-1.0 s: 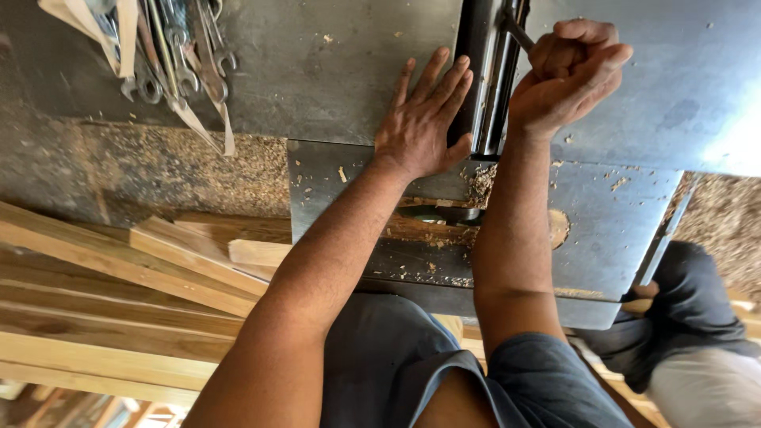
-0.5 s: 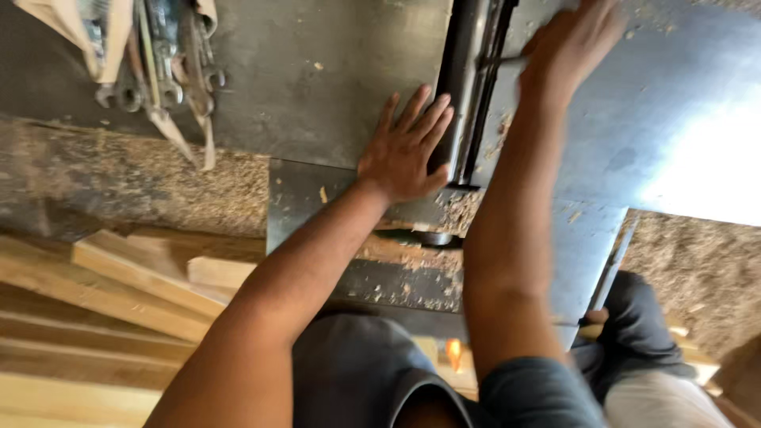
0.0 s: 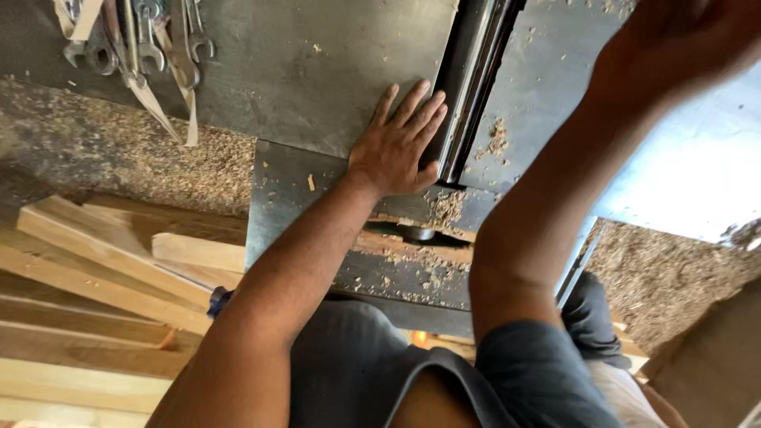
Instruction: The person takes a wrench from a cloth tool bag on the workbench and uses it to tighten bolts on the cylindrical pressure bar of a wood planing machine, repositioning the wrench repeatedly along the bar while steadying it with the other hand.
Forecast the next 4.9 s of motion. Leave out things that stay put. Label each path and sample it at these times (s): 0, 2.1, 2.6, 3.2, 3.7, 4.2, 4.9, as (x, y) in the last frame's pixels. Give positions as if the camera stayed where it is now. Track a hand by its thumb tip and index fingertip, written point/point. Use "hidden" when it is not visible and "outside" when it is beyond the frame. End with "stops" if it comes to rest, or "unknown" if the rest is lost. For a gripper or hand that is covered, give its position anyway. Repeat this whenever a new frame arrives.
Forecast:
open-ended steel wrench: hidden hidden hidden (523, 74) (506, 76) (473, 186) (412, 389)
left hand: (439, 162)/(442, 102) (441, 161)/(444, 98) (441, 151)/(446, 90) (434, 164)/(454, 135) (436, 168)/(451, 137) (440, 169)/(456, 138) (417, 154)/(436, 129)

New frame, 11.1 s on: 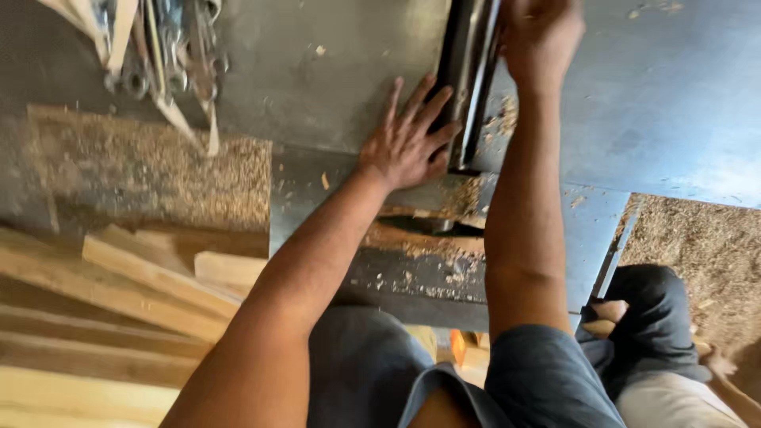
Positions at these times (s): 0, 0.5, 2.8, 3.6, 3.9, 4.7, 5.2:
open-ended steel wrench: hidden outside outside (574, 117) (592, 171) (492, 193) (543, 214)
left hand: (455, 156)/(466, 116) (441, 158)/(451, 121) (420, 160)/(433, 129) (417, 157)/(431, 126) (421, 149)/(429, 126) (446, 28)/(472, 11) (451, 57)/(475, 38)
right hand: outside outside outside outside (578, 159)/(570, 155) (493, 186)/(500, 186) (557, 201)/(539, 194)

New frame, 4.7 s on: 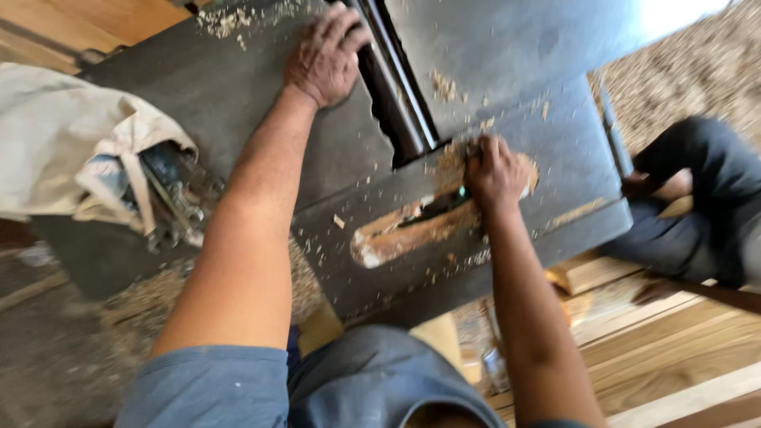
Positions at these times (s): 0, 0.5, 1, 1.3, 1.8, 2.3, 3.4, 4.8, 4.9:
open-ended steel wrench: (478, 152) (523, 139) (393, 1) outside outside hidden hidden outside outside
left hand: (358, 59)/(369, 36) (376, 76)/(385, 51) (382, 78)/(391, 50) (386, 79)/(391, 50) (385, 80)/(386, 54) (385, 78)/(393, 49) (385, 76)/(398, 45) (385, 79)/(391, 49) (385, 79)/(391, 50)
right hand: (476, 146)/(481, 142) (524, 122)/(510, 126) outside (396, 6)/outside (385, 9)/outside outside outside outside outside

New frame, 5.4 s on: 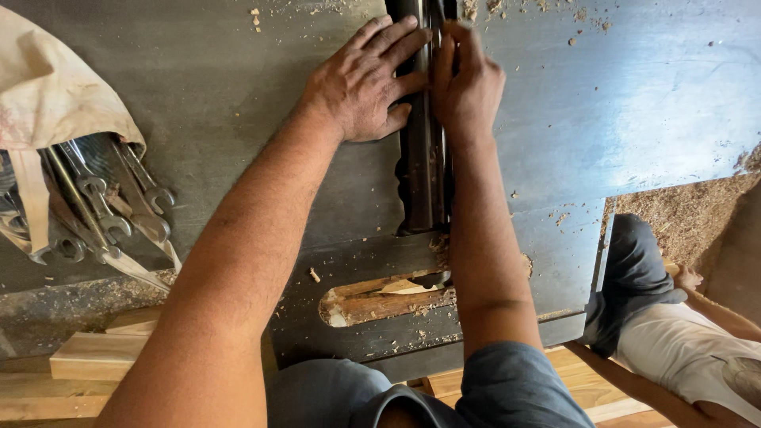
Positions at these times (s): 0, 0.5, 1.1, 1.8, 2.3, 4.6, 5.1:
open-ended steel wrench: (452, 21) (451, 25) (451, 30) (447, 36) hidden hidden (453, 73)
left hand: (409, 111)/(421, 79) (410, 104)/(439, 74) (409, 111)/(421, 80) (408, 112)/(419, 81) (405, 106)/(426, 78) (386, 93)/(411, 78) (407, 106)/(423, 75)
right hand: (450, 36)/(452, 31) outside (458, 39)/(461, 34) (446, 39)/(453, 29) unknown

